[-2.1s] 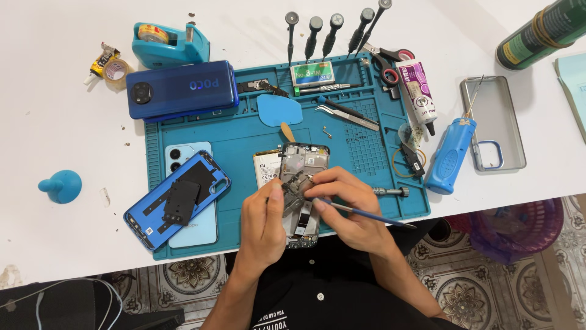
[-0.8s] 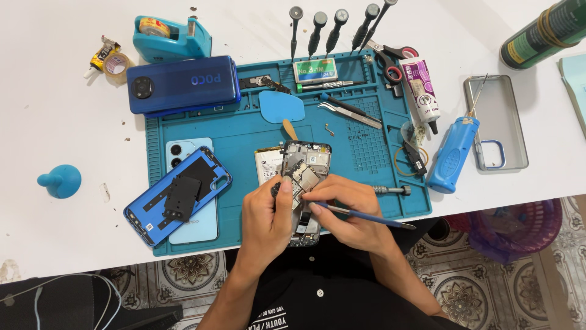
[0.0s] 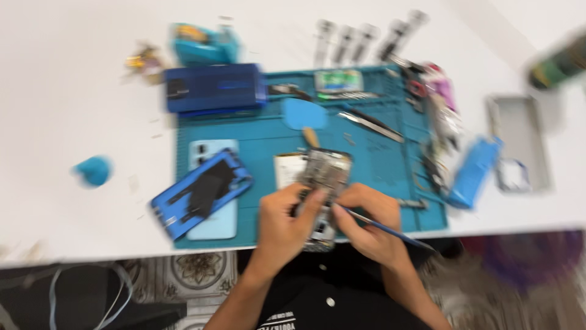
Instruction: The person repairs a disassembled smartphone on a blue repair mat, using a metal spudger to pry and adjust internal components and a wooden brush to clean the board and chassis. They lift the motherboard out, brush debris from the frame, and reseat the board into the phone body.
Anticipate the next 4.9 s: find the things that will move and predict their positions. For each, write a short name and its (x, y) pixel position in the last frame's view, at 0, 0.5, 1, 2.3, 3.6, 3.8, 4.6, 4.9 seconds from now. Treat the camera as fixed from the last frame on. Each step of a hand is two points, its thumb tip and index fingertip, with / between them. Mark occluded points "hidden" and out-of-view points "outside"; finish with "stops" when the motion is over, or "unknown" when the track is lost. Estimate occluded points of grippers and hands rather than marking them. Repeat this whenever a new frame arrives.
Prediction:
blue-handled metal spudger: (383, 227) (388, 222) (391, 216) (390, 215) (388, 220) stops
left hand: (323, 191)/(321, 197) (321, 193)/(321, 197) (314, 186)/(314, 199) (311, 184)/(308, 205) (320, 188)/(313, 202) stops

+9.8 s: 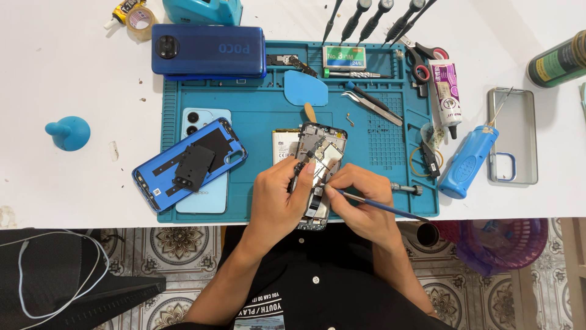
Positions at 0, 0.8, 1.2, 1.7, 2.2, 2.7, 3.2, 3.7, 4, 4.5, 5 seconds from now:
phone motherboard: (321, 160) (322, 159) (323, 159) (321, 168) (312, 175) (312, 174) (313, 164) (322, 176) (322, 173) (317, 173) (314, 173)
blue-handled metal spudger: (376, 204) (383, 196) (381, 201) (388, 195) (381, 201) (376, 199) (386, 197) (393, 200) (388, 199) (385, 198) (382, 197)
left hand: (313, 165)/(302, 182) (322, 171)/(310, 180) (320, 168)/(309, 182) (315, 168)/(307, 183) (314, 169)/(301, 188) (314, 169)/(305, 185) (318, 174)/(320, 167) (315, 168)/(305, 185) (308, 165)/(303, 181) (318, 172)/(317, 172) (315, 169)/(315, 179)
right hand: (330, 189)/(332, 191) (340, 177)/(337, 177) (342, 184)/(338, 184) (347, 174)/(345, 174) (338, 182)/(336, 178) (336, 180)/(335, 176) (344, 177)/(343, 175) (350, 180)/(348, 181) (347, 175)/(346, 178) (342, 176)/(341, 176) (339, 178)/(334, 173)

